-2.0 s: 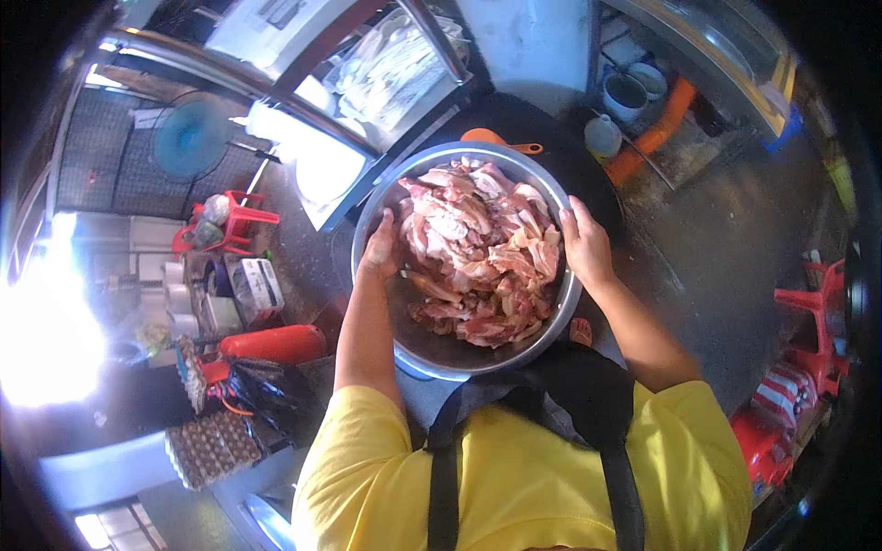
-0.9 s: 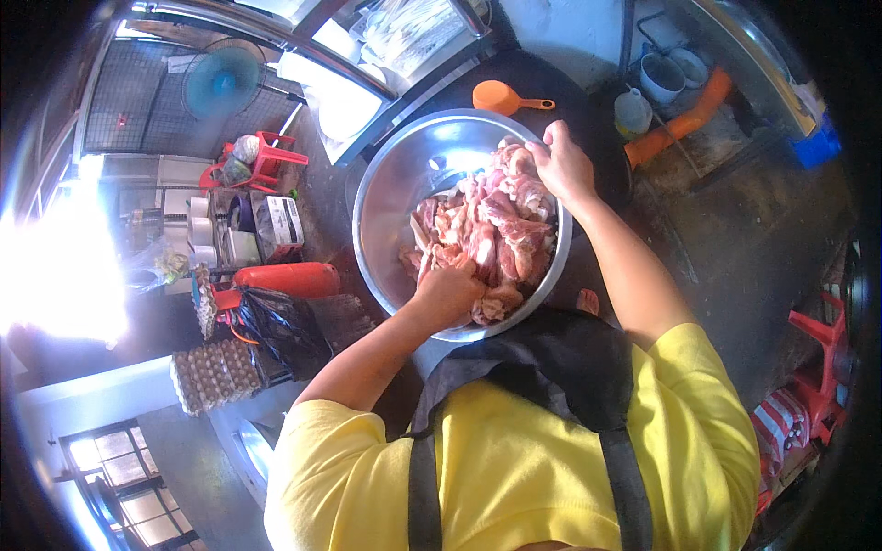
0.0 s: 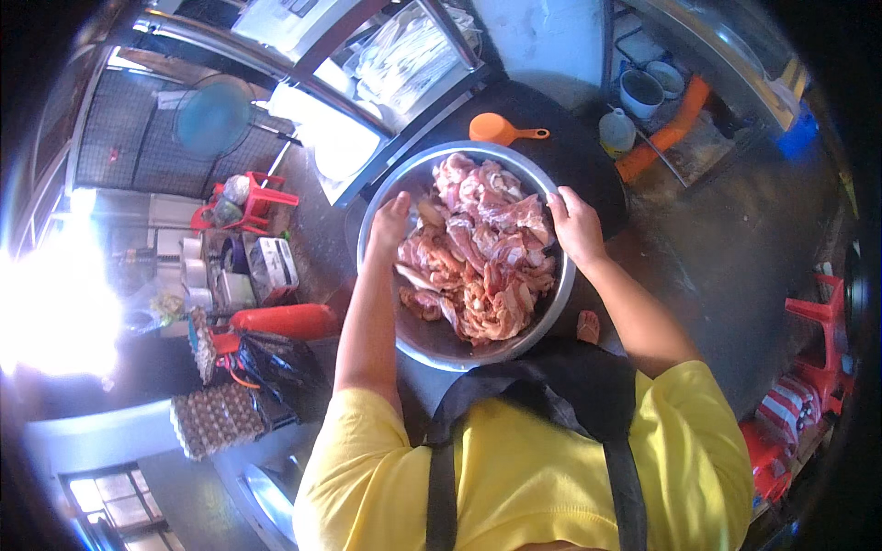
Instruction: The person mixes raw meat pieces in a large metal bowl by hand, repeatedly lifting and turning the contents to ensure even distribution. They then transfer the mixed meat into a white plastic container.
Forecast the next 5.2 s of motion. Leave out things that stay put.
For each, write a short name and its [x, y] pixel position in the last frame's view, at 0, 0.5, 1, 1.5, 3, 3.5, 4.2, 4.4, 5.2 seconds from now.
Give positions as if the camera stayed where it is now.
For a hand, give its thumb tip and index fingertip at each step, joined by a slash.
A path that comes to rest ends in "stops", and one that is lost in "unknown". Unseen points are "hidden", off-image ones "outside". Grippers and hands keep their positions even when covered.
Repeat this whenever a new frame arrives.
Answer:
large metal bowl: [467, 256] [474, 242] [463, 251] [458, 258] [466, 255] [461, 262] [467, 236] stops
pile of raw meat pieces: [477, 248] [500, 246] [473, 269] [462, 262] [488, 273] [474, 266] [469, 244] [478, 241] [461, 225]
left hand: [403, 194]/[411, 200] [518, 191]/[522, 192] [479, 326]/[486, 298] [482, 317]/[483, 298] [484, 282]/[490, 262] [470, 330]/[466, 321] [445, 253]/[449, 247] [425, 207]/[419, 218] [424, 199]/[438, 190]
right hand: [552, 196]/[558, 189] [546, 164]/[557, 169] [525, 168]/[537, 172] [523, 181]/[535, 183] [524, 170]/[540, 172] [514, 172]/[528, 173] [509, 185]/[513, 174] [514, 171]/[528, 183] [459, 193]/[452, 194]

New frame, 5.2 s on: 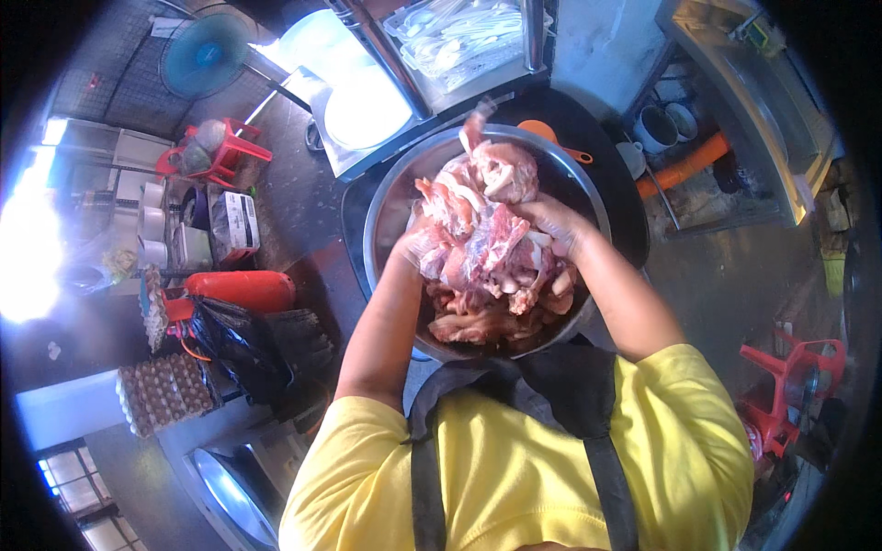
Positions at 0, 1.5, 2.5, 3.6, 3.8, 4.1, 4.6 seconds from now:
pile of raw meat pieces: [492, 237] [486, 251] [493, 249] [488, 249] [487, 263] [488, 255] [490, 250]
left hand: [457, 199]/[469, 191] [488, 238]/[488, 203] [446, 182]/[468, 189] [503, 316]/[505, 309] [466, 305]/[476, 291] [459, 290]/[458, 262] [461, 261]/[462, 230]
right hand: [502, 203]/[487, 200] [504, 247]/[488, 205] [482, 195]/[476, 182] [542, 293]/[532, 283] [535, 250]/[526, 248] [555, 263]/[528, 240] [524, 240]/[504, 213]

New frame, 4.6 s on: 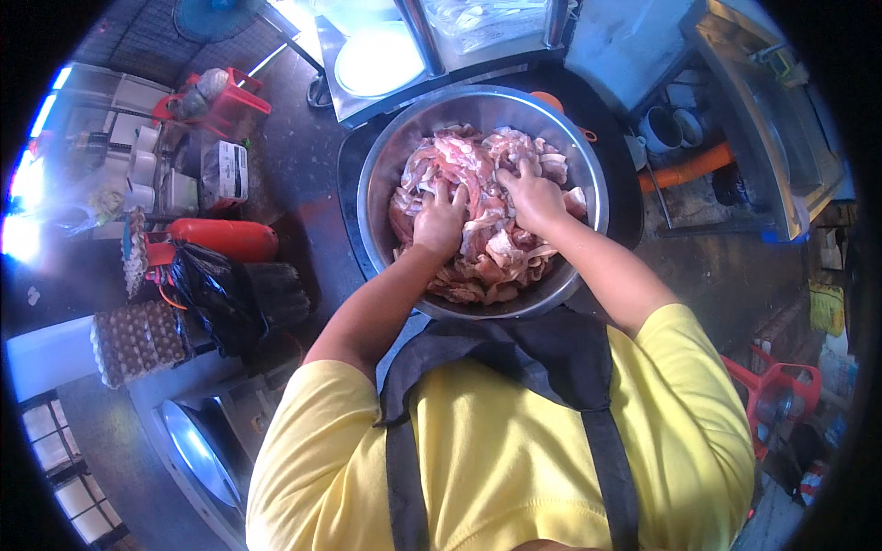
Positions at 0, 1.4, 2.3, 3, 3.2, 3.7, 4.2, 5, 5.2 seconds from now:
pile of raw meat pieces: [485, 211] [489, 210] [489, 241] [493, 223] [490, 218] [487, 232] [484, 233] [485, 224] [484, 218]
left hand: [454, 218]/[459, 188] [430, 140]/[461, 148] [444, 274]/[471, 263] [450, 248]/[471, 235] [434, 188]/[448, 168] [461, 225]/[469, 186] [462, 226]/[466, 187] [454, 200]/[467, 178] [459, 235]/[474, 209]
right hand: [521, 204]/[504, 175] [516, 133]/[501, 150] [532, 268]/[523, 263] [530, 196]/[519, 185] [522, 191]/[504, 181] [511, 217]/[489, 187] [509, 213]/[506, 198] [511, 201]/[498, 189] [524, 230]/[513, 224]

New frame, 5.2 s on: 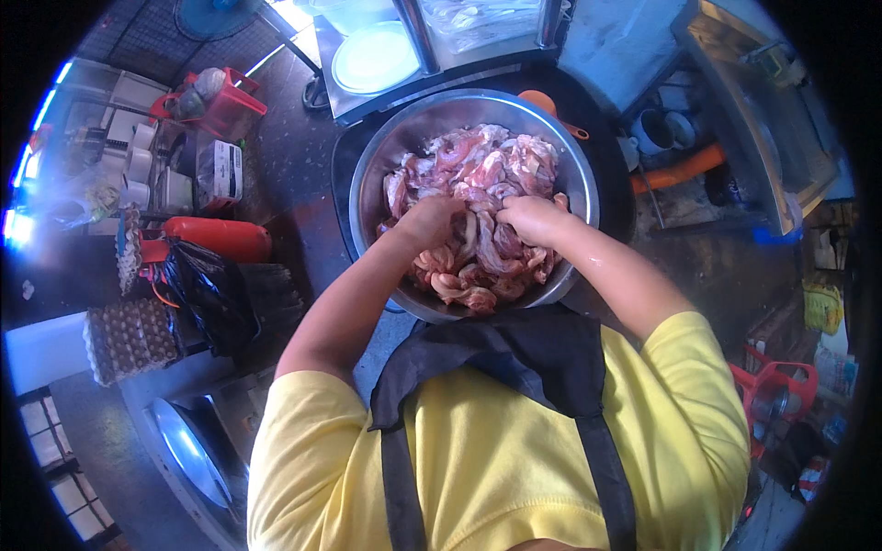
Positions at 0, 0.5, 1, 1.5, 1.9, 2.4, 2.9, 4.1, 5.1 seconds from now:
left hand: [451, 232]/[466, 206] [459, 258]/[468, 207] [471, 196]/[452, 173] [435, 168]/[414, 135] [406, 139]/[433, 145] [431, 161]/[457, 164] [436, 270]/[465, 251] [417, 180]/[443, 195] [450, 273]/[466, 252]
right hand: [515, 226]/[505, 221] [514, 236]/[512, 233] [481, 204]/[480, 190] [524, 168]/[517, 138] [499, 122]/[493, 141] [499, 172]/[483, 156] [535, 252]/[511, 236] [508, 141]/[506, 159] [519, 240]/[493, 214]

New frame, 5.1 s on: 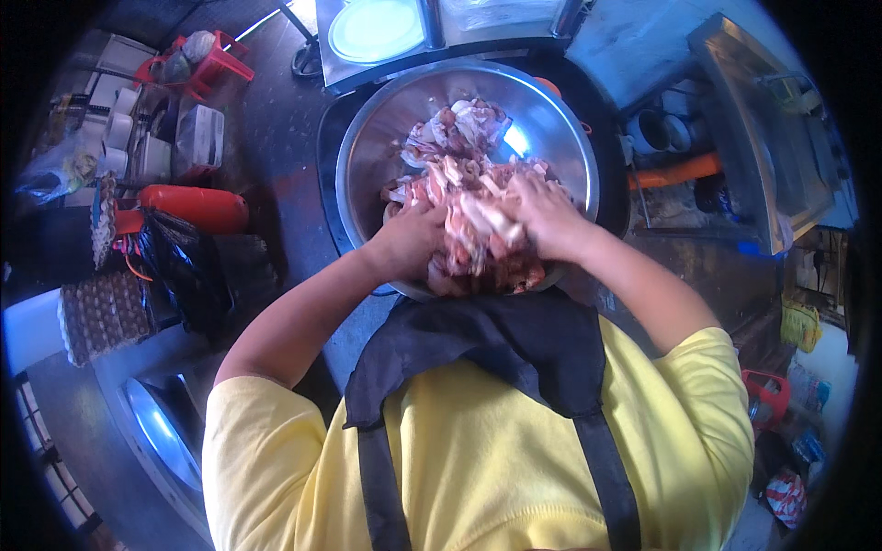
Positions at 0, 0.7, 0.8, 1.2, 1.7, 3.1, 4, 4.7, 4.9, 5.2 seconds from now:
pile of raw meat pieces: [471, 209] [470, 196] [468, 197] [466, 194] [466, 194] [478, 193] [470, 189] [472, 202] [474, 197] [469, 180]
left hand: [438, 258]/[456, 237] [425, 254]/[440, 240] [439, 220]/[456, 187] [435, 211]/[451, 160] [440, 173]/[448, 148] [434, 159]/[441, 133] [399, 117]/[416, 135] [457, 224]/[474, 196] [455, 267]/[466, 240] [463, 248]/[465, 234]
right hand: [513, 229]/[489, 199] [535, 221]/[518, 214] [519, 184]/[499, 172] [510, 226]/[475, 184] [492, 190]/[484, 173] [477, 173]/[472, 162] [490, 96]/[481, 112] [510, 234]/[492, 204] [514, 265]/[501, 248] [494, 246]/[492, 233]

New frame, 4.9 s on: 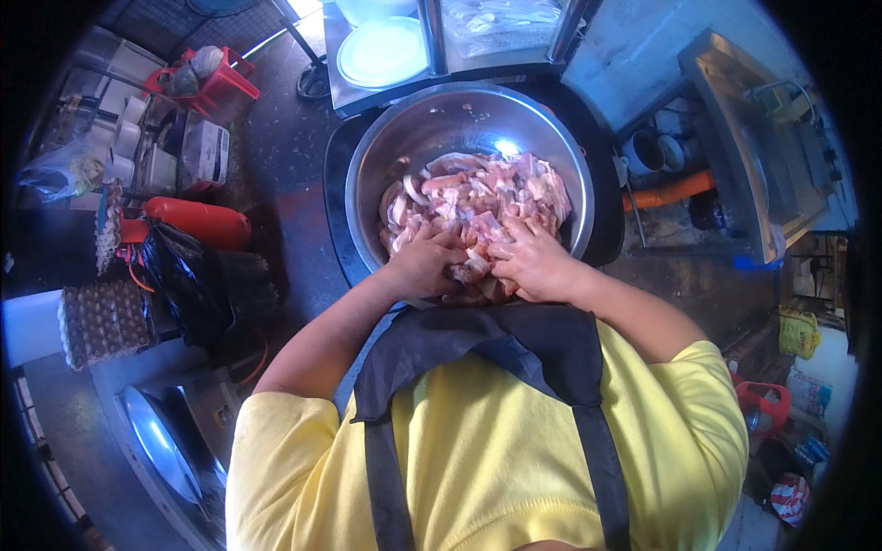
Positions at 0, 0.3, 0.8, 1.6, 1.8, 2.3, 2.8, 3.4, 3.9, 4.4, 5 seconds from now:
pile of raw meat pieces: [475, 219] [471, 203] [468, 209] [477, 189] [479, 178] [476, 204] [478, 208] [475, 194] [471, 198] [470, 208] [469, 208]
left hand: [457, 287]/[468, 261] [465, 269]/[467, 256] [397, 167]/[404, 184] [470, 172]/[478, 170] [461, 205]/[474, 170] [432, 192]/[435, 222] [468, 187]/[483, 187] [437, 189]/[448, 161] [425, 122]/[443, 140] [450, 192]/[461, 176] [441, 274]/[447, 255]
right hand: [514, 284]/[501, 268] [494, 267]/[492, 254] [551, 147]/[538, 159] [508, 163]/[493, 158] [515, 194]/[506, 168] [521, 173]/[509, 192] [520, 193]/[501, 193] [511, 160]/[501, 145] [497, 116]/[486, 136] [490, 178]/[474, 159] [482, 261]/[480, 253]

